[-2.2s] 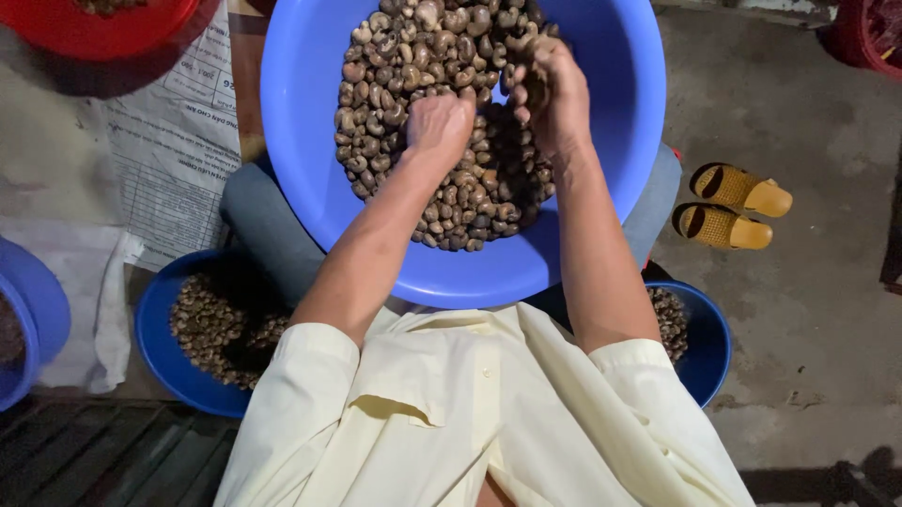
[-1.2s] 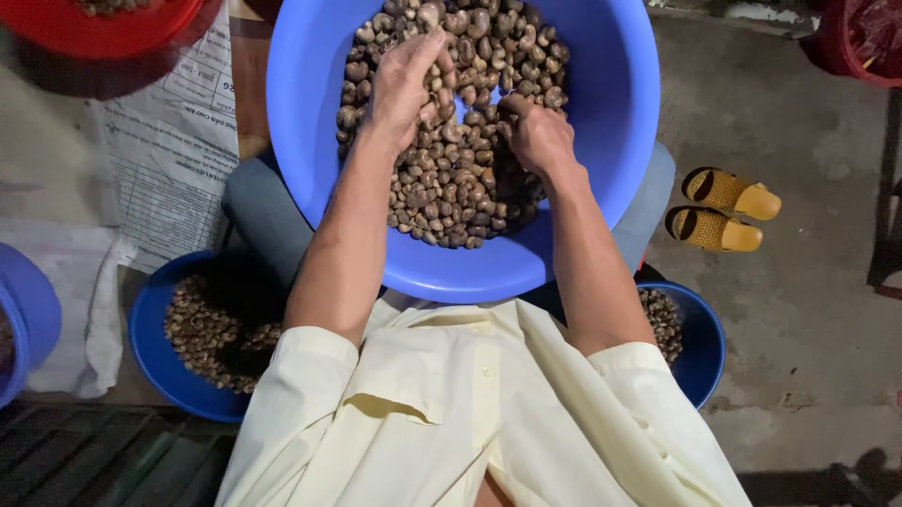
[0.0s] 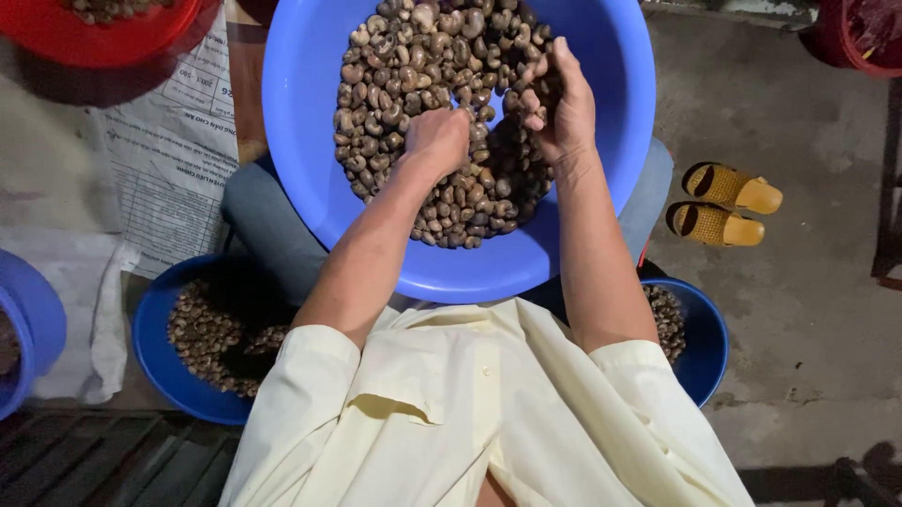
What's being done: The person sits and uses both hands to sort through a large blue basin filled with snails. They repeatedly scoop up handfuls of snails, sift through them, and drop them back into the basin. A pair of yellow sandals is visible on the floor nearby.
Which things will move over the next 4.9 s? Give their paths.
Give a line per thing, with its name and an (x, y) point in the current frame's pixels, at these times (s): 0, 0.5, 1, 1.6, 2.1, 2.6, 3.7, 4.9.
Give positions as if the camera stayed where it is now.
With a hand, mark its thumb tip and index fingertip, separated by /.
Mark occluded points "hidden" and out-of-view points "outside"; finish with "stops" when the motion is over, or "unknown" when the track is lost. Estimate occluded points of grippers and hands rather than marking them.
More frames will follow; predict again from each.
handful of brown snails: (541, 93) hidden hidden (571, 89) hidden hidden hidden (585, 109)
left hand: (447, 153)/(453, 147) (451, 145)/(446, 147) (454, 152)/(449, 154) (464, 124)/(468, 123) (459, 107)/(465, 99) (458, 111)/(459, 88) (452, 65)/(457, 68) (481, 83)/(484, 76)
right hand: (569, 42)/(546, 68) (489, 108)/(490, 80) (477, 102)/(482, 88) (604, 42)/(561, 45) (520, 68)/(522, 64) (505, 102)/(503, 90) (491, 93)/(497, 74) (627, 61)/(604, 83)

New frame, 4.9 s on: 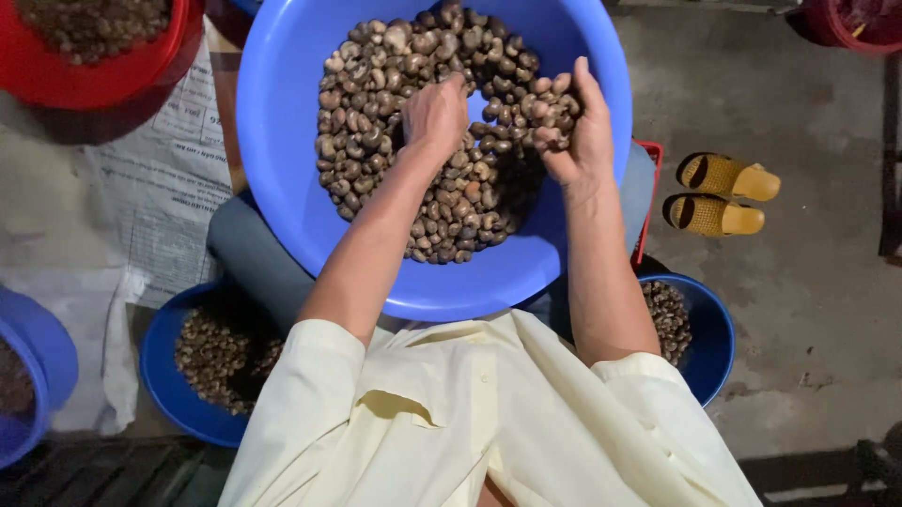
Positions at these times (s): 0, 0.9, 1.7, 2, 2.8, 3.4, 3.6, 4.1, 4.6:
handful of brown snails: (551, 113) (535, 127) (487, 144) (529, 140) (647, 335) hidden hidden hidden hidden
left hand: (454, 93)/(457, 85) (479, 101)/(459, 76) (478, 127)/(498, 117) (450, 95)/(459, 88) (461, 123)/(463, 116) (463, 160)/(478, 160) (471, 178)/(473, 143) (457, 167)/(470, 162) (457, 142)/(455, 128)
right hand: (588, 63)/(567, 87) (568, 69)/(538, 89) (501, 92)/(485, 115) (553, 83)/(534, 109) (667, 322)/(661, 325) (669, 273)/(687, 268) (685, 206)/(707, 188) (511, 159)/(509, 127) (503, 192)/(501, 177)

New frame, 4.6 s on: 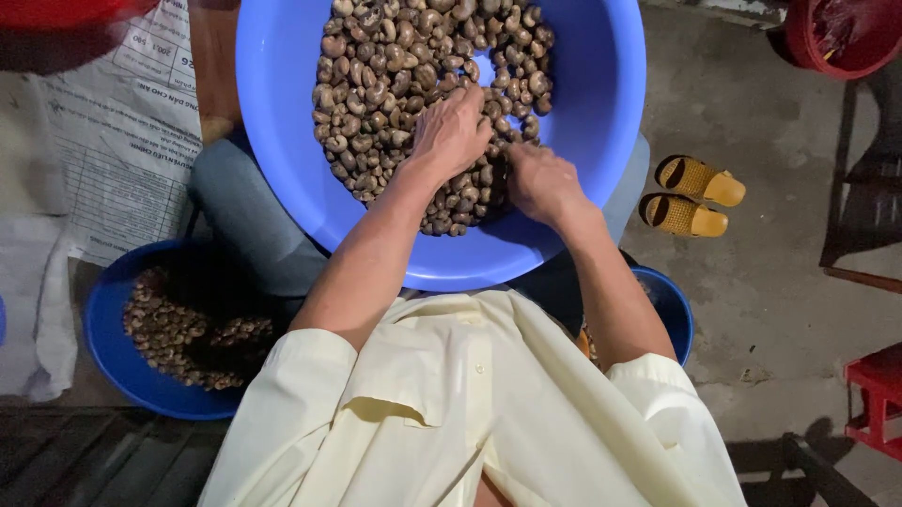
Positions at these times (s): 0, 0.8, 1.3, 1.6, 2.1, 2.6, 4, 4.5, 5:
left hand: (476, 120)/(475, 104) (467, 117)/(470, 107) (470, 120)/(473, 110) (468, 118)/(474, 113) (477, 99)/(480, 105) (477, 101)/(479, 112) (485, 80)/(489, 100) (485, 77)/(488, 99) (488, 84)/(489, 104)
right hand: (517, 178)/(516, 162) (530, 102)/(525, 77) (520, 89)/(517, 68) (523, 91)/(525, 68) (500, 115)/(498, 117) (530, 88)/(532, 62) (528, 64)/(524, 54) (531, 63)/(531, 36) (528, 65)/(536, 40)

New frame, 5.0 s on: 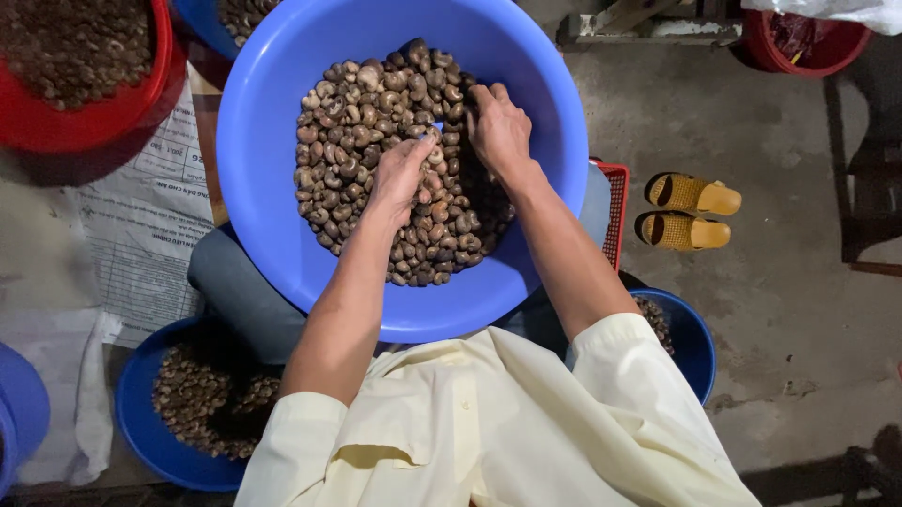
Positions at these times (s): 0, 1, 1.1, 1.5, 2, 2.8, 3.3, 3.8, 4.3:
handful of brown snails: (428, 172) (449, 176) (449, 179) (470, 178) (659, 261) (628, 364) hidden hidden hidden
left hand: (431, 138)/(437, 154) (451, 143)/(456, 152) (440, 141)/(452, 149) (409, 125)/(428, 131) (428, 137)/(436, 145) (421, 142)/(425, 143) (422, 143)/(429, 145) (429, 149)/(430, 150) (432, 150)/(433, 154)
right hand: (470, 114)/(473, 91) (461, 134)/(435, 150) (460, 134)/(437, 148) (475, 133)/(468, 143) (682, 236)/(672, 247) (642, 348)/(642, 358) (635, 309)/(646, 311) (571, 192)/(601, 163) (504, 196)/(519, 169)

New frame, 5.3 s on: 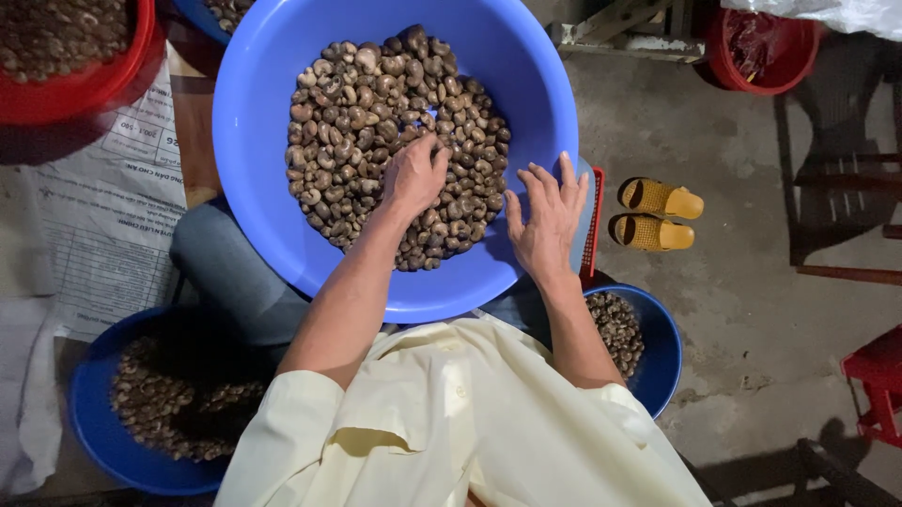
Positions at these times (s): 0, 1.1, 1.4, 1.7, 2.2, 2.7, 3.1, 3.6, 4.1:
right hand: (506, 189)/(518, 172) (495, 197)/(503, 171) (482, 168)/(479, 134) (483, 165)/(478, 140) (492, 128)/(492, 121) (487, 133)/(487, 114) (487, 138)/(479, 122) (491, 140)/(484, 130) (494, 127)/(488, 118)

